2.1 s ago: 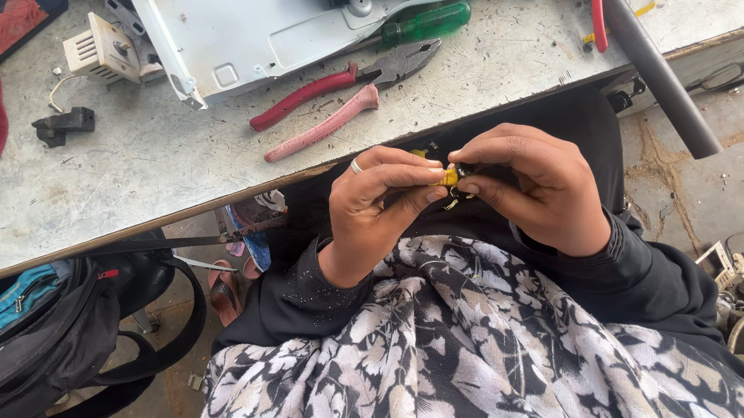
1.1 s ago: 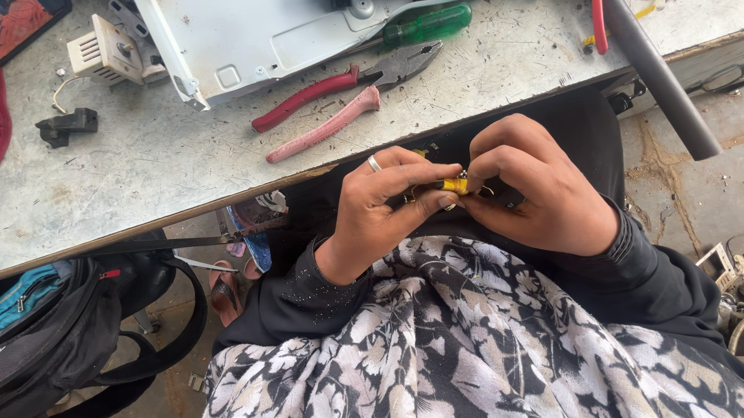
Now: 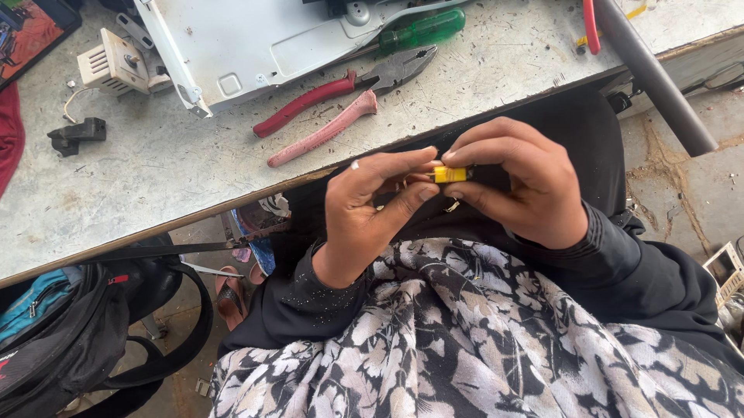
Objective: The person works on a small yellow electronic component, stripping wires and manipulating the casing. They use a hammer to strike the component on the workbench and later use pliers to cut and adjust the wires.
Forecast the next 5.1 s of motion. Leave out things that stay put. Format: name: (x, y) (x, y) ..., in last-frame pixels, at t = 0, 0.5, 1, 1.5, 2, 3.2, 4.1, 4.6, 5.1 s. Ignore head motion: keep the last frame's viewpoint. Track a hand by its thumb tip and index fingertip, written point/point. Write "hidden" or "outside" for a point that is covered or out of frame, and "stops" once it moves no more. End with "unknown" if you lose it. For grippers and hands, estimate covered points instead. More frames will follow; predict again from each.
small yellow transformer with copper wires: (450, 174) (430, 205) (500, 137) (451, 170) (509, 144) (425, 175) (443, 170) (455, 184) (455, 180)
left hand: (429, 191)/(427, 157) (409, 174)/(412, 158) (436, 203)/(451, 190) (424, 204)/(409, 126) (394, 186)/(417, 191) (410, 177)/(420, 159) (436, 177)/(438, 158) (455, 198)/(461, 176) (447, 188)/(461, 185)
right hand: (449, 191)/(451, 154) (442, 216)/(431, 188) (498, 147)/(520, 149) (451, 186)/(463, 162) (519, 157)/(511, 116) (484, 143)/(490, 136) (596, 131)/(575, 131) (612, 101)/(587, 116) (480, 204)/(465, 154)

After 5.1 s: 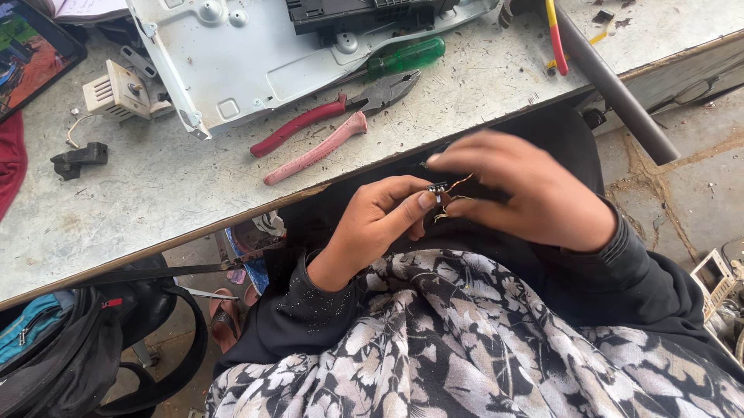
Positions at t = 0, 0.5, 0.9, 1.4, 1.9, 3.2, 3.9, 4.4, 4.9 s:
small yellow transformer with copper wires: (436, 190) (438, 203) (444, 208) (419, 207) (424, 192) (430, 190) (414, 197) (431, 214) (414, 192)
left hand: (429, 198)/(442, 195) (436, 216)/(441, 196) (430, 220)/(438, 216) (424, 218)/(426, 217) (422, 205)/(418, 182) (420, 206)/(424, 198) (402, 211)/(395, 188) (417, 217)/(421, 206) (406, 209)/(400, 189)
right hand: (458, 211)/(441, 165) (460, 207)/(444, 177) (471, 210)/(458, 175) (447, 213)/(415, 188) (442, 201)/(431, 174) (444, 205)/(437, 175) (440, 214)/(451, 173) (450, 228)/(441, 175) (432, 218)/(446, 178)

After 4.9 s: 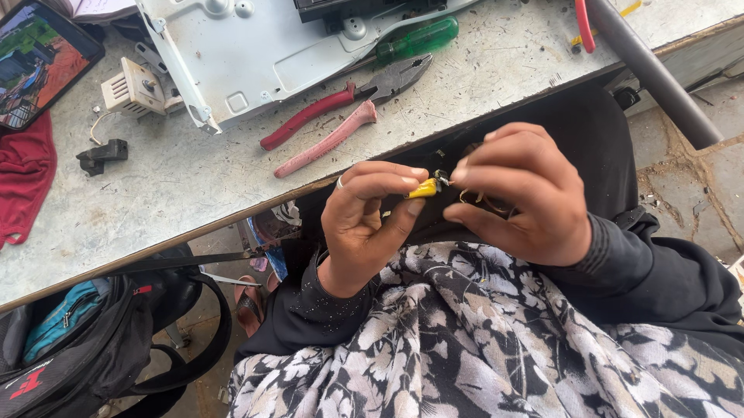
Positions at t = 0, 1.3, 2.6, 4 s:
small yellow transformer with copper wires: (425, 187) (448, 207) (454, 214) (460, 214)
left hand: (418, 204)/(410, 183) (449, 222)/(440, 197) (454, 230)/(446, 204) (456, 228)/(451, 203)
right hand: (445, 214)/(458, 172) (463, 207)/(455, 191) (464, 215)/(463, 198) (470, 211)/(469, 201)

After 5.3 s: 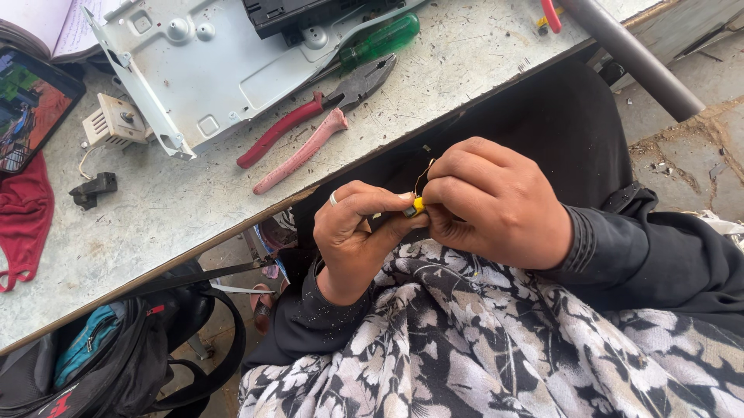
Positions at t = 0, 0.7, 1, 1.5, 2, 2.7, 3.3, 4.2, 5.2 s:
right hand: (428, 208)/(431, 193) (433, 211)/(433, 197) (428, 210)/(423, 193) (430, 204)/(416, 187) (425, 198)/(420, 182) (432, 201)/(426, 183) (437, 196)/(430, 181) (432, 202)/(424, 189) (427, 207)/(427, 202)

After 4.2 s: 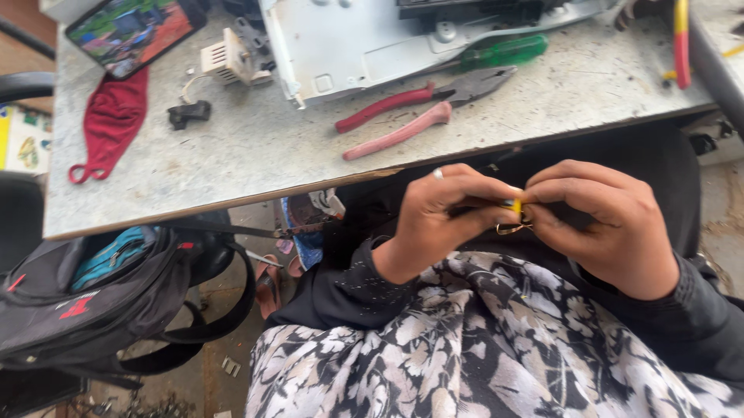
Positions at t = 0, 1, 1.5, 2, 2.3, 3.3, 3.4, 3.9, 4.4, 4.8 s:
small yellow transformer with copper wires: (515, 207) (505, 206) (507, 206) (508, 205) (511, 202) (505, 191) (508, 193) (557, 168) (563, 161) (559, 159)
left hand: (509, 221)/(515, 192) (503, 222)/(496, 193) (507, 222)/(497, 195) (511, 221)/(503, 196) (506, 214)/(505, 190) (505, 209)/(505, 180) (507, 211)/(508, 181) (194, 46)/outside (187, 44)/(140, 16) (174, 44)/(140, 24)
right hand: (529, 209)/(529, 195) (526, 212)/(534, 206) (530, 219)/(536, 200) (518, 217)/(534, 203) (525, 211)/(532, 191) (519, 221)/(524, 182) (517, 214)/(521, 178) (555, 180)/(562, 160) stops

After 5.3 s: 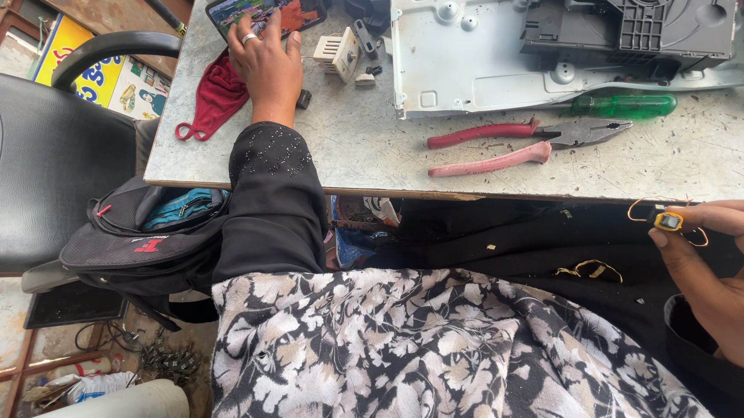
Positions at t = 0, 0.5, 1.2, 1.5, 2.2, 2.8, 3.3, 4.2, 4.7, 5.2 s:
small yellow transformer with copper wires: (668, 222) (644, 237) (609, 238) (606, 240) (630, 260) (617, 258) (609, 248) (604, 251) (599, 222) (609, 241)
scrap of yellow tape: hidden hidden hidden hidden hidden hidden hidden outside (659, 265) (659, 265)
left hand: (297, 37)/(277, 14) (389, 79)/(385, 72) (596, 249)/(611, 226) (591, 249)/(606, 224) (619, 271)/(636, 253) (604, 264)/(617, 243) (610, 264)/(626, 231) (599, 265)/(616, 248) (598, 247)/(613, 205) (591, 252)/(600, 221)
right hand: (661, 239)/(677, 231) (634, 244)/(651, 231) (623, 261)/(640, 239) (637, 266)/(647, 245) (637, 271)/(658, 263) (661, 269)/(661, 246) (626, 261)/(644, 256) outside (610, 279)/(637, 235) (623, 269)/(641, 243)

